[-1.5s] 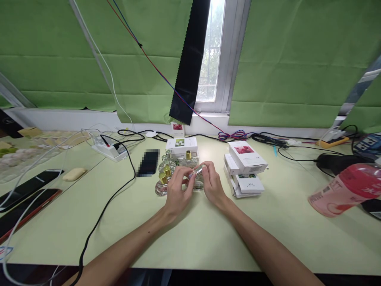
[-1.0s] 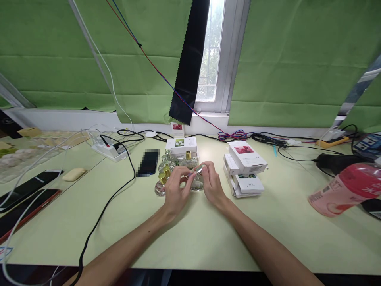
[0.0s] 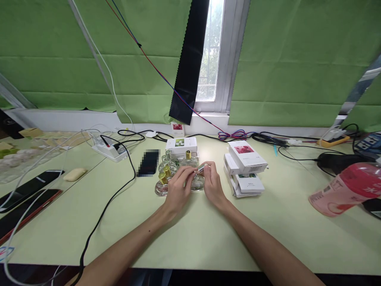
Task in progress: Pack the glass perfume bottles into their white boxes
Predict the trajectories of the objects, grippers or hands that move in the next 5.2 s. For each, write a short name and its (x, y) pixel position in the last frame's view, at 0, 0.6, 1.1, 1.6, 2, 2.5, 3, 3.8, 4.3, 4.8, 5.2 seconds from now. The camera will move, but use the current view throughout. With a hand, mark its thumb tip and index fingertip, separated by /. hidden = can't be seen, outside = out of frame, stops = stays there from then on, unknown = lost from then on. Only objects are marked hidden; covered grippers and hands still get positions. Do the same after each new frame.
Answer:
right hand: (206, 165)/(202, 167) (207, 165)/(204, 166) (206, 168)/(202, 168) (206, 170)/(203, 170) (207, 172)/(203, 173) (207, 172)/(204, 171) (208, 166)/(205, 164) (197, 171)/(192, 171) stops

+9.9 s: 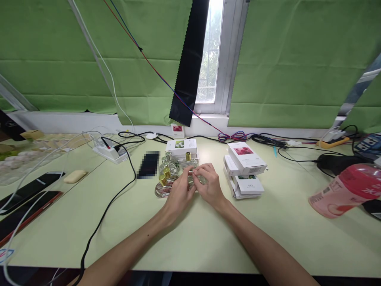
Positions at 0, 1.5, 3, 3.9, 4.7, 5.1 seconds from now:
right hand: (195, 174)/(192, 178) (195, 174)/(193, 180) (195, 173)/(194, 180) (196, 174)/(194, 178) (196, 175)/(195, 171) (197, 175)/(195, 170)

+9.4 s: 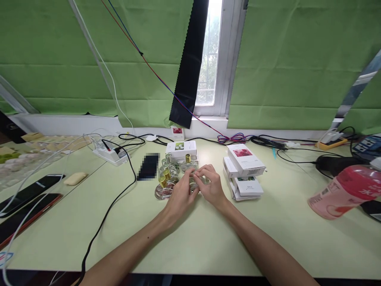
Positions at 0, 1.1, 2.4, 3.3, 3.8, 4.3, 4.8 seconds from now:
right hand: (196, 175)/(196, 180) (196, 175)/(196, 182) (197, 176)/(195, 173) stops

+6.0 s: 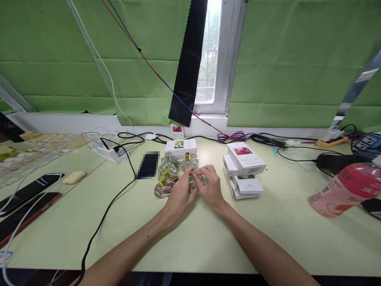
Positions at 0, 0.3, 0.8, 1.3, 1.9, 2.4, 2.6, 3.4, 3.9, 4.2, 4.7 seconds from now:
right hand: (196, 174)/(193, 177) (196, 174)/(194, 180) (196, 173)/(195, 179) (196, 173)/(197, 180) (197, 174)/(196, 173) (197, 174)/(195, 169) (197, 174)/(196, 170) (196, 175)/(195, 170) (195, 176)/(196, 168) (208, 166)/(203, 164) (208, 168)/(203, 169)

